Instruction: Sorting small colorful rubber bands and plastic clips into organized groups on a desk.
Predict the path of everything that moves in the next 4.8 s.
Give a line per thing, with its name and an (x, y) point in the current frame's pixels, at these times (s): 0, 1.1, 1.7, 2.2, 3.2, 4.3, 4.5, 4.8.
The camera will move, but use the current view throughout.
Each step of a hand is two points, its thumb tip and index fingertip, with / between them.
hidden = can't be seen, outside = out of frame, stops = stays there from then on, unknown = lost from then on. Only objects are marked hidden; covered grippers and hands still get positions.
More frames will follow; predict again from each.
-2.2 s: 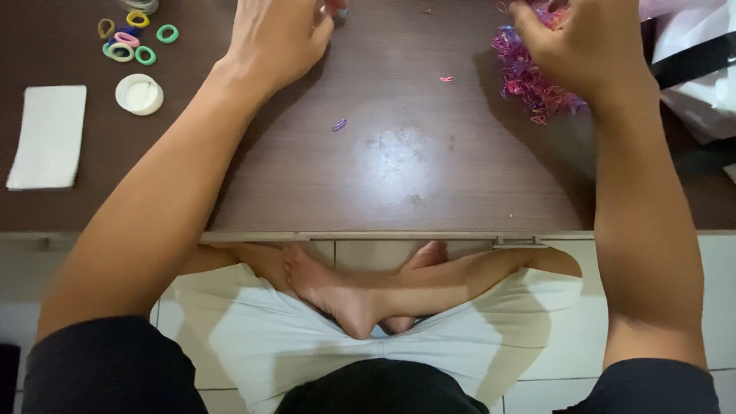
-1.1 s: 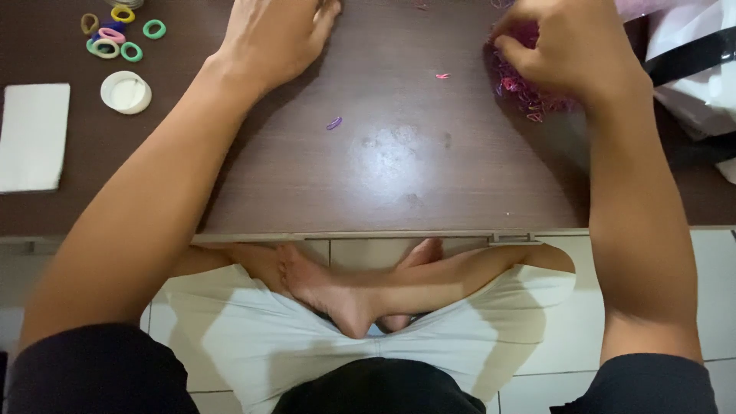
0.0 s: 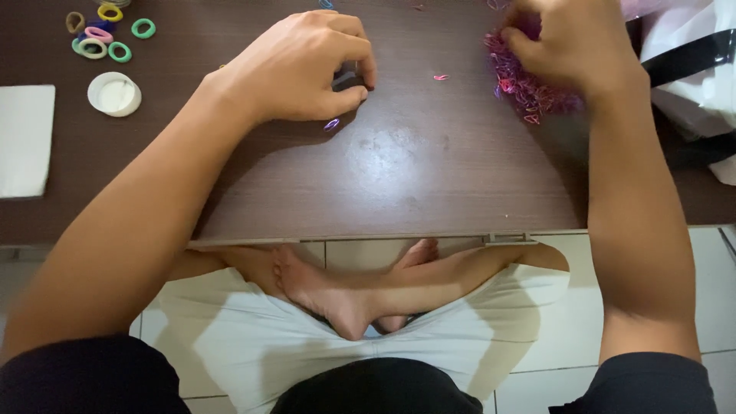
right hand: (514, 34)/(511, 20) (536, 30)/(526, 16) (529, 48)/(514, 35) (507, 77)/(509, 62) (453, 26)/(445, 14) (475, 22)/(477, 14) (501, 23)/(489, 7) (486, 66)/(473, 50)

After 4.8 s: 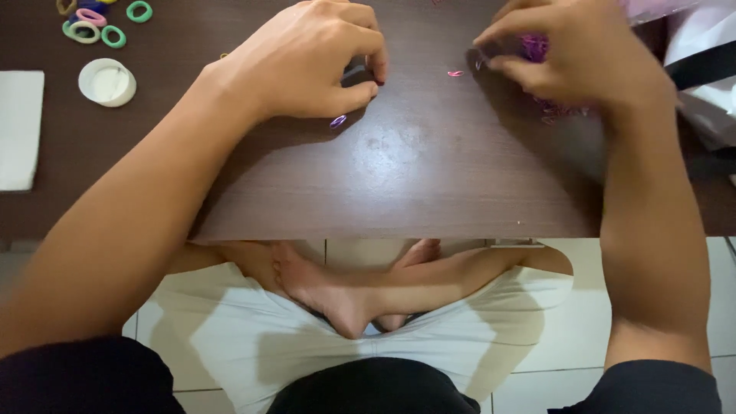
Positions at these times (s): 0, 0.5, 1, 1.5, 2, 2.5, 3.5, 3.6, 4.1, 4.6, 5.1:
left hand: (362, 86)/(369, 76) (358, 85)/(366, 73) (357, 86)/(365, 77) (358, 86)/(365, 75) (359, 85)/(368, 73) (359, 86)/(366, 74) (358, 87)/(367, 75) (355, 85)/(366, 71) (339, 115)/(356, 85) (333, 120)/(351, 97) (332, 129)/(351, 97)
right hand: (498, 60)/(486, 44) (539, 47)/(527, 36) (552, 84)/(533, 55) (527, 43)/(531, 26) (533, 9)/(548, 35) (511, 31)/(508, 17) (500, 46)/(499, 36) (499, 46)/(498, 34) (462, 64)/(465, 61) (482, 51)/(479, 39) (526, 88)/(509, 73)

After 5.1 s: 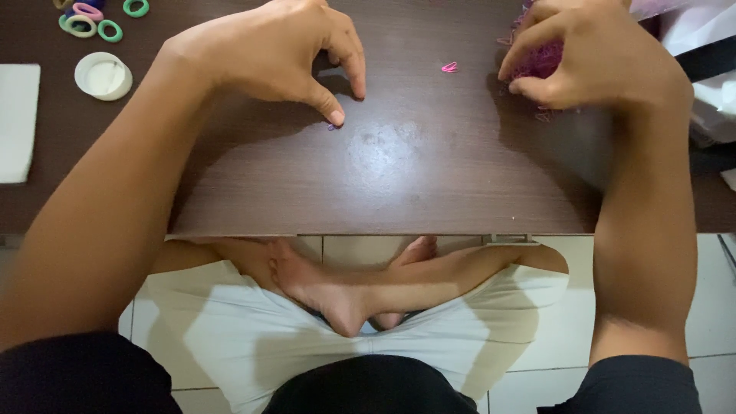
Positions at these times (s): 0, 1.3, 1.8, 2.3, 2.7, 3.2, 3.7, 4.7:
purple rubber band: (335, 125) hidden (401, 74) (426, 74) (426, 75) (425, 76) (427, 77) (450, 63)
left hand: (332, 126)/(352, 95) (324, 120)/(328, 114) (384, 72)/(386, 76) (412, 79)/(417, 86) (415, 80)/(420, 87) (418, 76)/(420, 87) (419, 79)/(423, 85) (388, 94)/(389, 95)
right hand: (526, 88)/(510, 72) (518, 87)/(512, 70) (443, 87)/(446, 71) (420, 85)/(430, 84) (428, 79)/(435, 83) (427, 83)/(436, 87) (435, 83)/(437, 88) (462, 68)/(471, 70)

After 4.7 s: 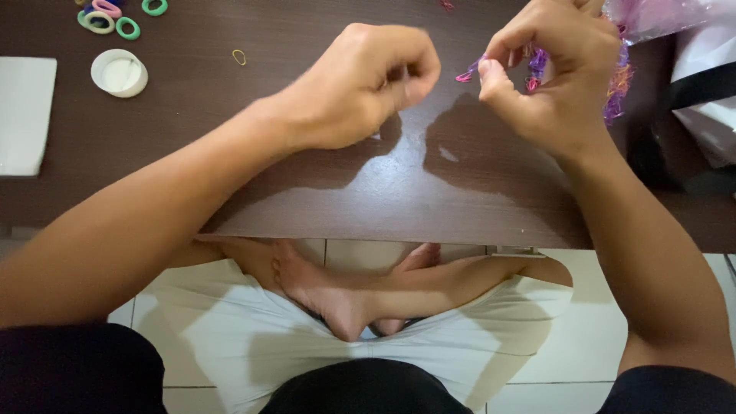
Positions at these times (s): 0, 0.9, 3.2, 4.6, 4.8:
purple rubber band: (474, 66) (435, 108) (362, 118) stops
left hand: (410, 95)/(410, 97) (366, 142)/(374, 140) unknown
right hand: (486, 70)/(496, 73) (441, 100)/(449, 113) (475, 71)/(472, 53) (566, 16)/(591, 20) (558, 18)/(590, 20)

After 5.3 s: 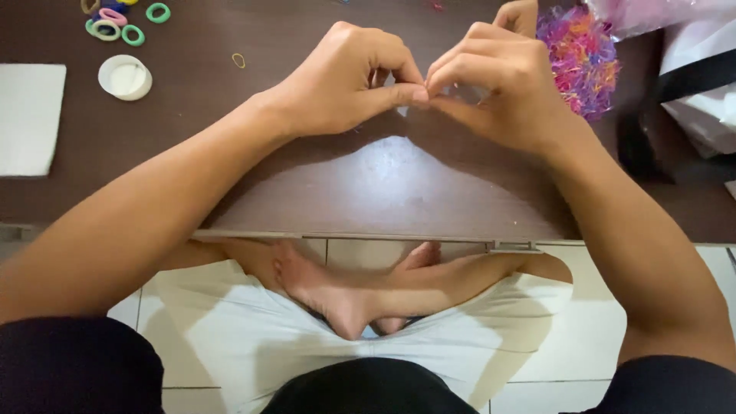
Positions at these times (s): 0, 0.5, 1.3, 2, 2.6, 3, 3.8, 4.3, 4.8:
yellow rubber band: hidden hidden hidden (393, 64) (289, 60) (239, 57) stops
left hand: (416, 99)/(416, 94) (390, 47)/(383, 29) (381, 74)/(387, 40) (374, 56)/(377, 48) unknown
right hand: (418, 89)/(435, 98) (544, 51)/(539, 37) (560, 70)/(561, 57) (446, 64)/(457, 51) outside/(573, 20) outside/(590, 10) (543, 20)/(548, 9) (541, 2)/outside (547, 1)/outside

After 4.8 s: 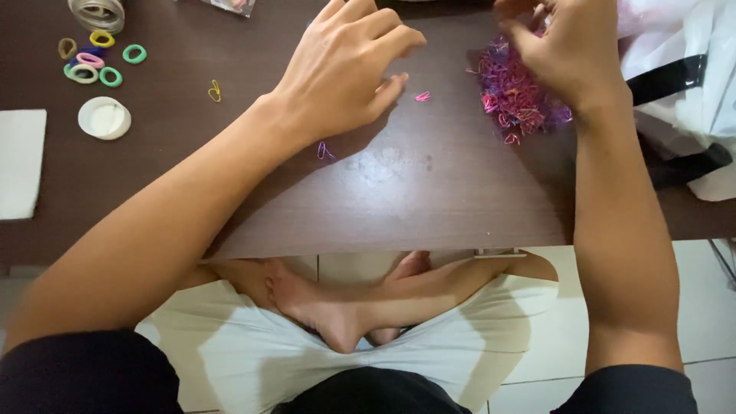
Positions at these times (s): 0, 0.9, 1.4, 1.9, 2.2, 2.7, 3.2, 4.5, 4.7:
pile of colorful rubber bands: (517, 92) (517, 92) (517, 92) (517, 92) (517, 82) (533, 81) (519, 96) stops
right hand: (505, 23)/(508, 8) (531, 7)/(558, 7) (492, 73)/(496, 54) (513, 130)/(514, 19) (512, 125)/(487, 67) (532, 94)/(519, 58) (484, 58)/(491, 48) (495, 53)/(494, 41) (468, 47)/(463, 39)

